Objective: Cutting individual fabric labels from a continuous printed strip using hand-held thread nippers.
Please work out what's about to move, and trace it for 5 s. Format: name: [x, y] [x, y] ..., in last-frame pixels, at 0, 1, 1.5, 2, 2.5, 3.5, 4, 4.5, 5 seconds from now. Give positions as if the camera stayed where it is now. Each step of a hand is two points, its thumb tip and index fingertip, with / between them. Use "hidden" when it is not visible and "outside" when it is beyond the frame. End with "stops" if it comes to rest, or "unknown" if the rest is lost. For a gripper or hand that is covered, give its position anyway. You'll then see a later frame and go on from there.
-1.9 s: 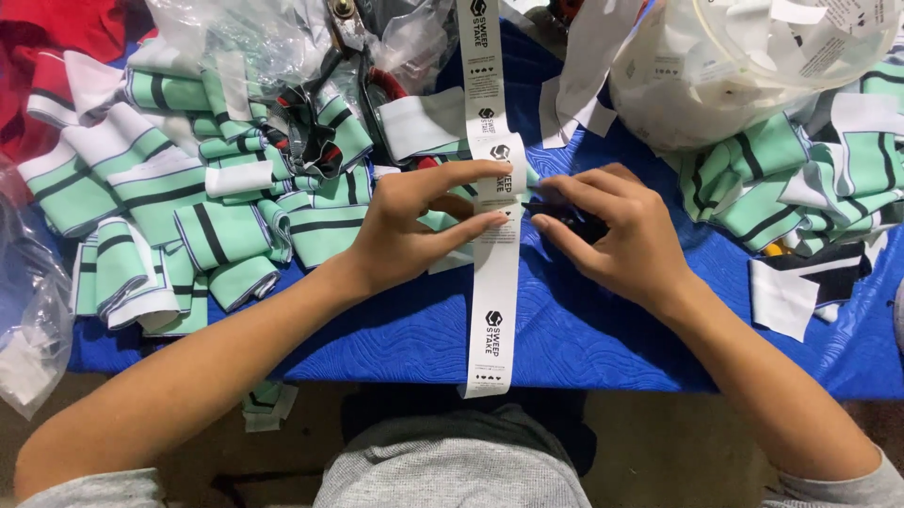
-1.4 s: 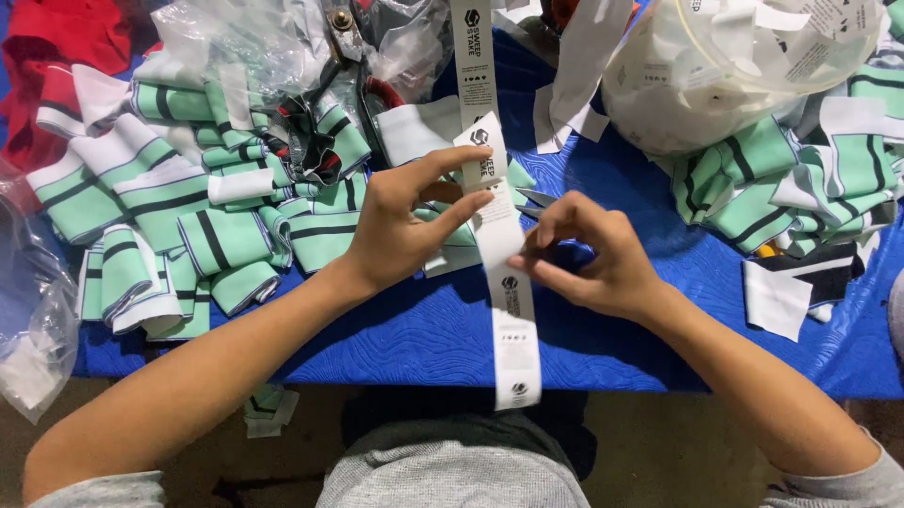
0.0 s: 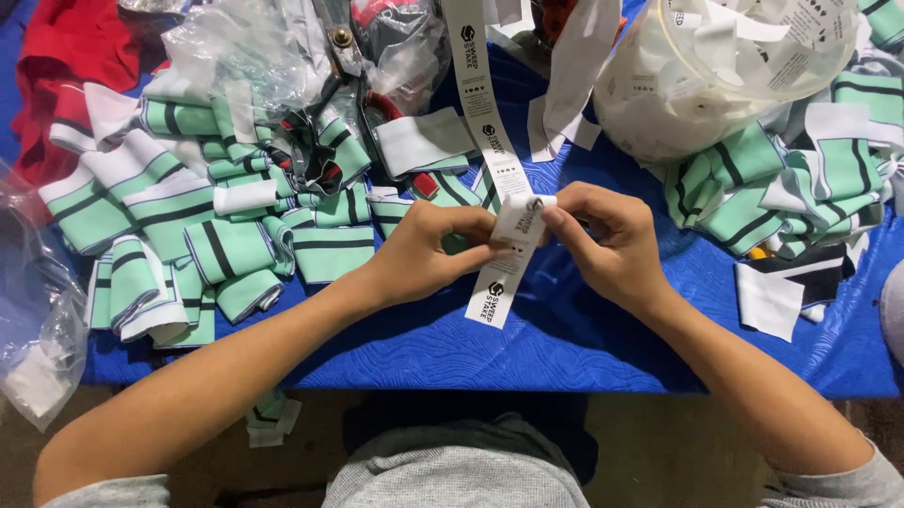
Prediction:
continuous white printed label strip: [479, 106] [479, 106] [479, 106] [479, 106] [483, 103] [480, 96] [479, 99] [489, 132] [487, 127]
cut length of white label strip: [514, 240] [526, 221] [493, 242] [568, 153] [739, 32] [783, 25] stops
left hand: [507, 255]/[513, 241] [505, 251]/[508, 243] [495, 232]/[501, 217] [493, 218]/[497, 181] [512, 278]/[536, 216] [495, 250]/[516, 246] [499, 257]/[511, 246] [511, 317]/[531, 320] [501, 236]/[476, 129]
right hand: [544, 210]/[538, 227] [571, 192]/[549, 186] [510, 287]/[494, 262] [605, 195]/[590, 184] [673, 72]/[728, 49] [536, 190]/[532, 258] [734, 19]/outside [512, 219]/[506, 259] [507, 224]/[496, 219]

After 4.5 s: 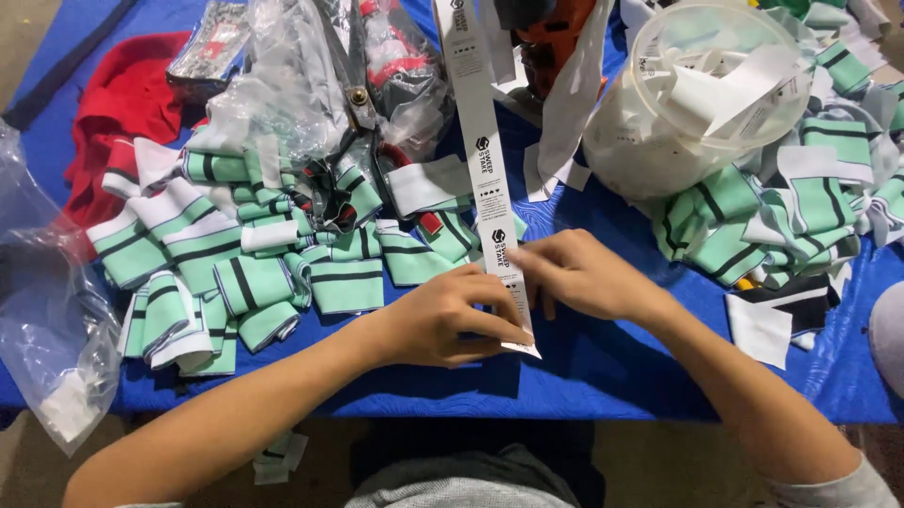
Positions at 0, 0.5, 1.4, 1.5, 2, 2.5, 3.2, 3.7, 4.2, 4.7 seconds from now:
continuous white printed label strip: [487, 176] [486, 172] [472, 151] [475, 154] [477, 149] [478, 157] [480, 171] [478, 171] [479, 180] [491, 182]
red and green thread nippers: [568, 266] [568, 266] [568, 266] [568, 266] [568, 266] [560, 206] [536, 229] [537, 238] [528, 258] [520, 267]
left hand: [511, 344]/[530, 346] [500, 268]/[476, 174] [462, 225]/[464, 172] [464, 229]/[463, 172] [476, 237]/[481, 195] [481, 242]/[487, 192] [478, 245]/[488, 208] [480, 248]/[484, 219] [483, 256]/[495, 232] [489, 279]/[507, 234]
right hand: [510, 253]/[506, 290] [506, 258]/[496, 252] [471, 282]/[474, 284] [464, 280]/[469, 287] [506, 264]/[528, 240] [574, 214]/[569, 214] [558, 213]/[536, 250] [556, 232]/[523, 253] [545, 248]/[521, 282] [539, 268]/[509, 260]

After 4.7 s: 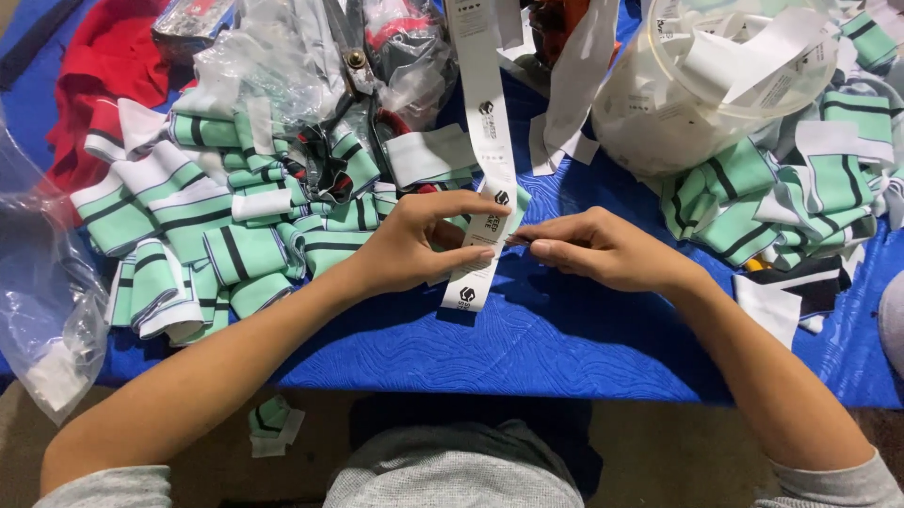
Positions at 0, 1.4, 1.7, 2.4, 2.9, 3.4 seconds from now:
right hand: [541, 246]/[510, 238] [516, 240]/[542, 282] [514, 243]/[539, 284] [516, 245]/[541, 284] [516, 246]/[529, 284] [514, 249]/[507, 279]

